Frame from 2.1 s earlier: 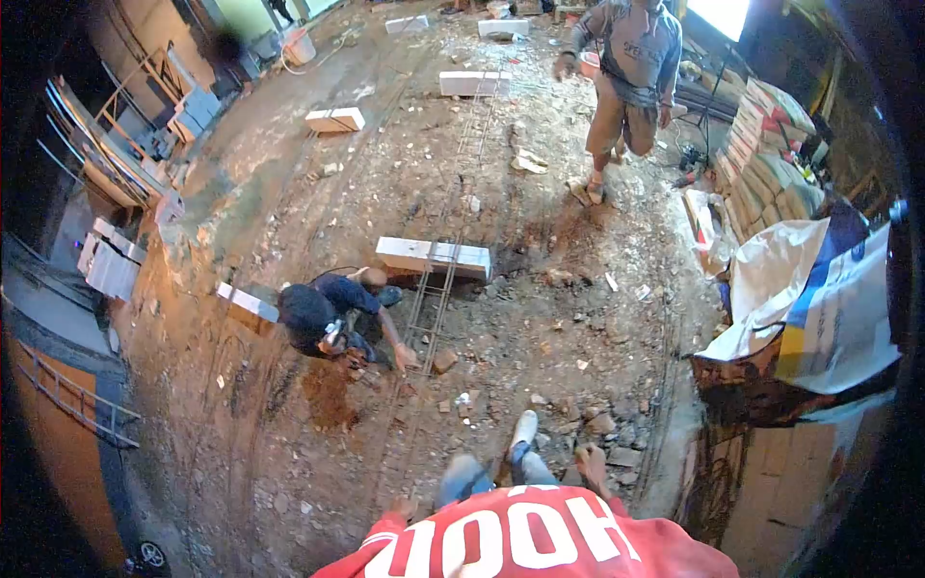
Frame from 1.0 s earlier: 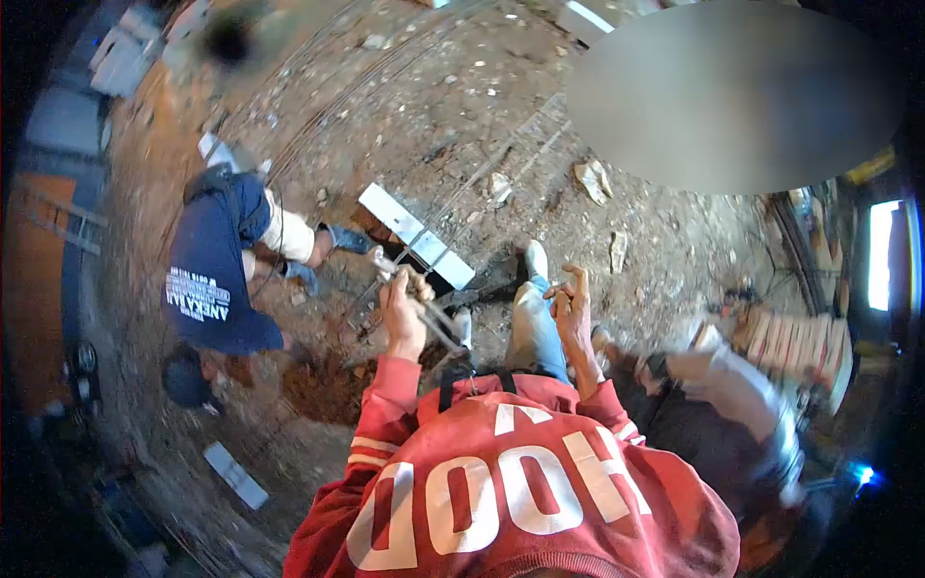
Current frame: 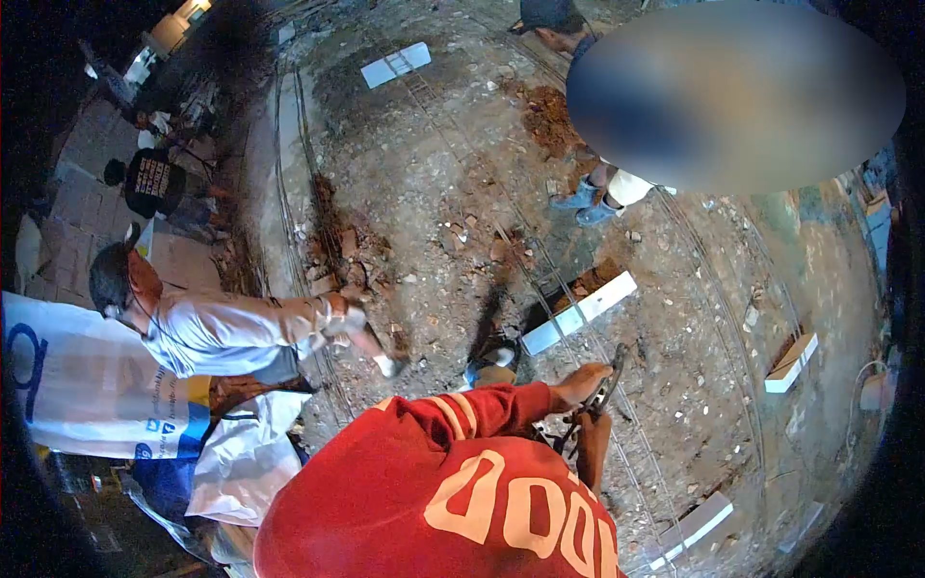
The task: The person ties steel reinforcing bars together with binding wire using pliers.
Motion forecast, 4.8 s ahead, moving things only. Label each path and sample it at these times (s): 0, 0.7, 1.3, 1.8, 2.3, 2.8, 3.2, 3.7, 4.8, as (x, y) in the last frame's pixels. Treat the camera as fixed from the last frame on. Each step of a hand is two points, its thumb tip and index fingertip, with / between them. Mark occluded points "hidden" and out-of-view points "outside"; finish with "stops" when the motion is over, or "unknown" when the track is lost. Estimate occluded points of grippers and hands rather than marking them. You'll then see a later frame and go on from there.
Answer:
steel pliers: (604, 387) (633, 435) (629, 435) (557, 319) (543, 299) (546, 293) (548, 288) stops
thin binding wire: hidden hidden (516, 332) (467, 250) (472, 245) (531, 362) (529, 373) (517, 286) (530, 241)
left hand: (610, 370)/(603, 380) (598, 383)/(599, 382) (511, 329)/(513, 333) (476, 242)/(476, 249) (474, 246)/(471, 253) (532, 344)/(529, 345) (548, 336)/(545, 344) (523, 279)/(518, 285) (537, 245)/(535, 243)
right hand: (578, 414)/(578, 413) (617, 451)/(626, 437) (627, 427)/(630, 430) (564, 334)/(567, 341) (543, 320)/(549, 322) (535, 371)/(532, 370) (536, 379)/(528, 378) (511, 295)/(513, 298) (524, 238)/(520, 241)

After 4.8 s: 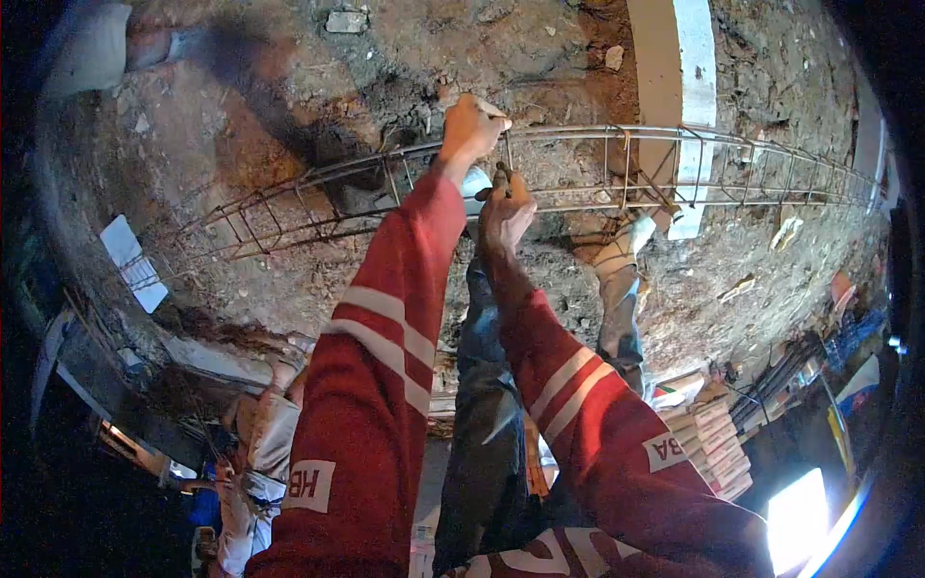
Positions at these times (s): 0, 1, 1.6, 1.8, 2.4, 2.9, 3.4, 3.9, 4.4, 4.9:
steel pliers: (658, 192) (658, 192) (658, 192) (658, 192) (658, 192) (658, 192) (658, 192) (658, 192) (658, 201) (710, 147)
left hand: (510, 126)/(498, 122) (512, 144)/(499, 134) (502, 146)/(491, 143) (506, 148)/(496, 143) (511, 148)/(498, 138) (497, 151)/(492, 143) (510, 140)/(457, 111) (496, 142)/(493, 127) (501, 156)/(504, 140) (499, 151)/(503, 150)
right hand: (500, 174)/(496, 178) (520, 125)/(525, 109) (507, 94)/(511, 95) (512, 131)/(513, 125) (525, 159)/(530, 135) (519, 195)/(525, 197) (512, 86)/(517, 81) (508, 226)/(503, 209) (658, 208)/(668, 205) (687, 96)/(665, 86)

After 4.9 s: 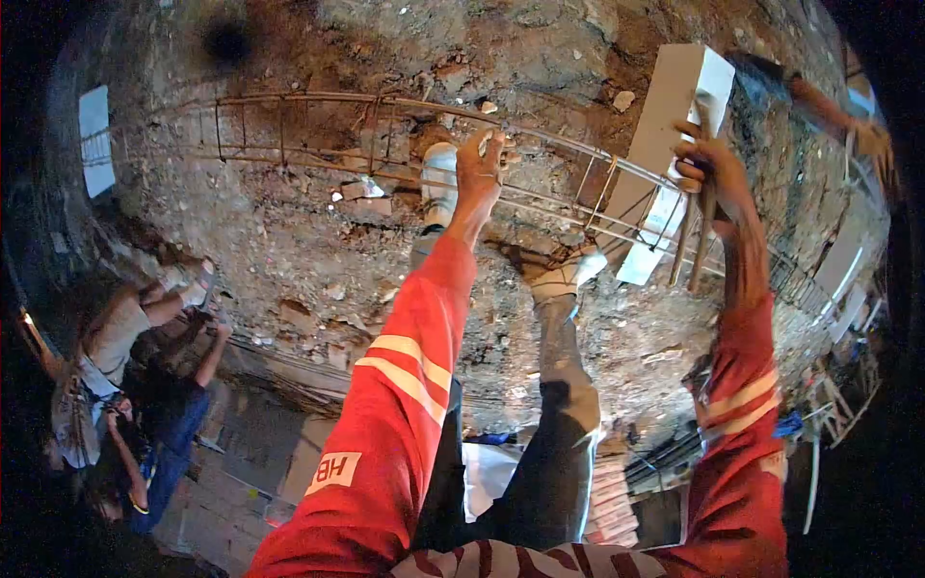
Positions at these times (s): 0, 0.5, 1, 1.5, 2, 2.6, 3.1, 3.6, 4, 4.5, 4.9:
steel pliers: (697, 195) (576, 177) (746, 354) (718, 413) (632, 446) hidden hidden (720, 434) (722, 430) (724, 425) (740, 423)
left hand: (502, 133)/(504, 135) (475, 196)/(465, 180) (524, 422)/(521, 406) (637, 565)/(639, 551) unknown
right hand: (693, 143)/(675, 130) (571, 191)/(576, 161) (734, 331)/(729, 337) (701, 404)/(700, 396) (617, 439)/(614, 439) (702, 409)/(702, 406) (715, 416)/(715, 413) (704, 430)/(705, 427) (703, 431)/(704, 428) (707, 434)/(708, 432) (716, 435)/(718, 433)

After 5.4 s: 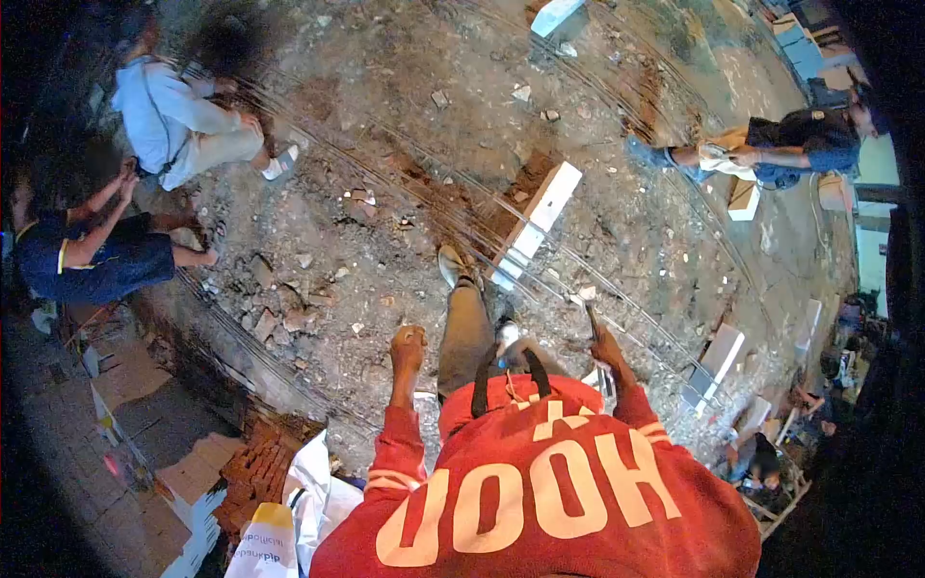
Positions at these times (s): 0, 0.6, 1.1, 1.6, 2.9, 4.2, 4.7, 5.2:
steel pliers: (594, 324) (641, 250) (529, 46) (458, 57) (321, 96) (453, 108) (464, 126) (466, 120)
left hand: (420, 326)/(423, 329) (390, 226)/(395, 226) (457, 307)/(463, 309) (550, 201)/(551, 205) (415, 181)/(423, 189) (536, 172)/(535, 176) (505, 270)/(516, 290) (472, 163)/(471, 168)
right hand: (591, 344)/(588, 329) (640, 274)/(645, 265) (529, 46)/(533, 48) (474, 58)/(470, 53) (314, 104)/(315, 102) (462, 100)/(455, 105) (479, 124)/(471, 125) (471, 119)/(461, 124)

